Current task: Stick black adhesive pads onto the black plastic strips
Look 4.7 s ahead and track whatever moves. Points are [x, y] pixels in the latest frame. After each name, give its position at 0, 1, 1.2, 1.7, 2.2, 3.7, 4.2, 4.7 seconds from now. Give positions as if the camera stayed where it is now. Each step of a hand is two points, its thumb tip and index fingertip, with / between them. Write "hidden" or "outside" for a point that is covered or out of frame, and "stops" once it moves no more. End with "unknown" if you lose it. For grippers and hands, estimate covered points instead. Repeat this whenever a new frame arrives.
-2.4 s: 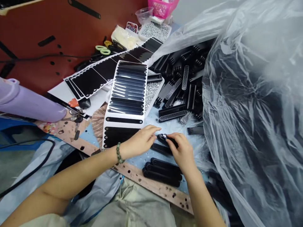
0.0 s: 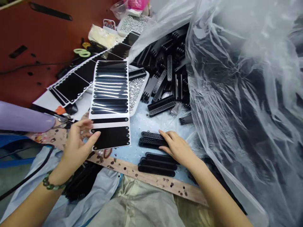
black adhesive pad: [110, 129] [110, 129] [110, 129] [118, 129] [117, 131] [150, 145] [153, 145] [154, 144]
black plastic strip: [152, 144] [147, 147] [147, 148] [148, 150] [148, 150] [146, 147] [151, 146] [152, 146]
left hand: [98, 132]/[90, 121] [101, 141]/[93, 131] [99, 138]/[98, 136] [99, 137]/[102, 137] [100, 134]/[105, 137] [142, 143]/[147, 141] [144, 144]/[148, 142] [145, 144]/[148, 141]
right hand: [161, 146]/[159, 132] [155, 149]/[154, 148] [155, 149]/[154, 149] [106, 137]/[97, 131] [108, 134]/[100, 131] [152, 148]/[147, 145] [162, 144]/[160, 146] [161, 143]/[166, 142]

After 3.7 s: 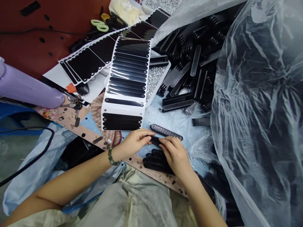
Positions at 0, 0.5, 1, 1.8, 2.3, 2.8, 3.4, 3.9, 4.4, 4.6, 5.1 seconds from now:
white sheet of black adhesive pads: [127, 83] [127, 83] [127, 83] [127, 83] [127, 83] [127, 83] [127, 83] [127, 83] [127, 89] [128, 87] [127, 86]
black adhesive pad: [125, 102] [125, 102] [125, 102] [125, 102] [125, 102] [125, 102] [125, 102] [125, 102] [125, 102] [124, 99] [184, 93]
left hand: [153, 138]/[158, 136] [156, 139]/[158, 138] [156, 139]/[158, 137] [160, 156]/[166, 146] [162, 158]/[167, 145] [161, 157]/[167, 145] [166, 158]/[172, 144] [167, 158]/[173, 144] [106, 108]/[105, 105] [110, 104]/[113, 104] [105, 102]/[103, 92]
right hand: [163, 145]/[158, 141] [174, 142]/[170, 144] [171, 141]/[177, 141] [178, 148]/[179, 149] [181, 149]/[180, 147] [182, 145]/[182, 148] [179, 144]/[182, 147] [187, 159]/[179, 146] [145, 126]/[134, 117] [115, 105]/[108, 95] [198, 85]/[188, 68]

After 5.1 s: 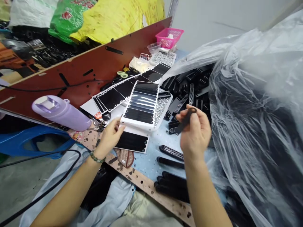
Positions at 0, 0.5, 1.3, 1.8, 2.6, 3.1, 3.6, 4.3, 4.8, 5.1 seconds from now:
black adhesive pad: [186, 121] [169, 150] [170, 152] [177, 156] hidden hidden hidden hidden hidden hidden
black plastic strip: [173, 153] [173, 153] [172, 153] [180, 157] [178, 159] [174, 161] [183, 165] hidden hidden hidden
black plastic strip: [171, 163] [171, 163] [171, 163] [171, 163] [171, 163] [171, 163] [178, 171] hidden hidden hidden
bunch of padded black plastic strips: [173, 187] [173, 187] [173, 187] [173, 187] [173, 187] [169, 184] [172, 176] [183, 174] [79, 192] hidden
left hand: [125, 126]/[123, 119] [162, 148]/[167, 142] [166, 149]/[166, 149] [169, 150]/[168, 149] [176, 153]/[177, 151] [172, 158]/[171, 158] [174, 195]/[180, 159] [175, 196]/[181, 160] [63, 217]/[73, 178] [143, 200]/[157, 173]
right hand: [194, 116]/[186, 106] [168, 151]/[166, 148] [180, 154]/[176, 154] [192, 153]/[190, 152] [211, 190]/[204, 179] [184, 205]/[190, 186] [179, 192]/[184, 172] [202, 191]/[202, 175] [188, 181]/[187, 169] [188, 147]/[188, 135]

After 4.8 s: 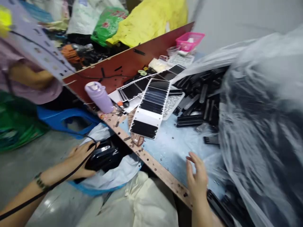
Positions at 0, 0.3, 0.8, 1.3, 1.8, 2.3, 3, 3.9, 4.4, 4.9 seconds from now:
black plastic strip: hidden [192, 123] [184, 131] [179, 153] [177, 157] [172, 156] [176, 163] [176, 163] [175, 166] [174, 157]
black plastic strip: hidden [193, 118] [185, 126] [180, 148] [178, 151] [182, 152] [179, 149] [177, 155] [178, 161] [175, 152]
black plastic strip: hidden hidden hidden [182, 137] [184, 142] [184, 142] [184, 142] [182, 142] [185, 144] [185, 144]
left hand: [93, 166]/[101, 143] [151, 164]/[164, 148] [196, 110]/[197, 94] [182, 135]/[197, 125] [168, 151]/[175, 146] [160, 138]/[167, 138] [171, 145]/[175, 144] [169, 139]/[169, 138] [166, 157]/[173, 154] [165, 162]/[177, 149]
right hand: [190, 163]/[191, 154] [194, 137]/[195, 126] [188, 134]/[188, 122] [187, 161]/[184, 144] [184, 165]/[181, 155] [186, 169]/[183, 160] [191, 159]/[187, 151] [186, 146]/[185, 145] [191, 152]/[189, 151] [179, 166]/[176, 152]

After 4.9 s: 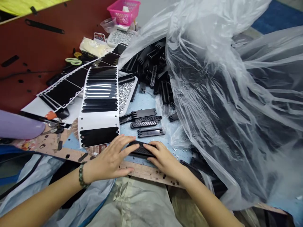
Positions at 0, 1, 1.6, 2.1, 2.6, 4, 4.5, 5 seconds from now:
white sheet of black adhesive pads: [100, 104] [100, 104] [100, 104] [100, 104] [102, 107] [71, 101] stops
black plastic strip: [151, 132] [142, 140] [144, 142] [146, 145] [143, 145] stops
black plastic strip: [144, 124] [147, 123] [147, 137] [146, 140] [144, 140] stops
black plastic strip: [148, 119] [148, 119] [147, 128] [147, 135] [143, 135] stops
pinch of small silver metal fasteners: hidden hidden hidden hidden hidden [110, 94] [109, 91] [145, 132]
left hand: [133, 164]/[140, 145] [133, 128]/[139, 121] [137, 130]/[138, 122] [142, 158]/[144, 130] [87, 117]/[70, 103] [103, 87]/[106, 88] [110, 92]/[107, 89] [140, 132]/[145, 130]
right hand: [150, 158]/[143, 146] [155, 137]/[150, 129] [156, 125]/[153, 124] [155, 139]/[150, 133] [130, 119]/[127, 115] [115, 94]/[114, 96] [115, 97]/[113, 98] [152, 136]/[150, 137]

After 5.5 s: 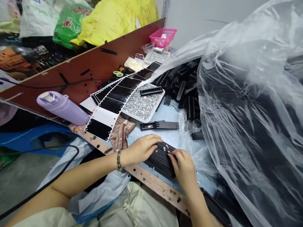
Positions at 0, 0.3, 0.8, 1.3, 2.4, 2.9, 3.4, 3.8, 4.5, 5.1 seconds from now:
left hand: [154, 145]/[164, 141] [155, 151]/[158, 150] [153, 139]/[155, 139] [150, 140]/[154, 137] [150, 149]/[154, 143] unknown
right hand: [171, 154]/[169, 154] [172, 151]/[169, 149] [178, 149]/[176, 149] [181, 152]/[178, 152] [180, 157]/[175, 153] [178, 157]/[175, 151] [179, 152]/[176, 153] [181, 155]/[177, 152] [181, 157]/[176, 151] [174, 157]/[171, 156]

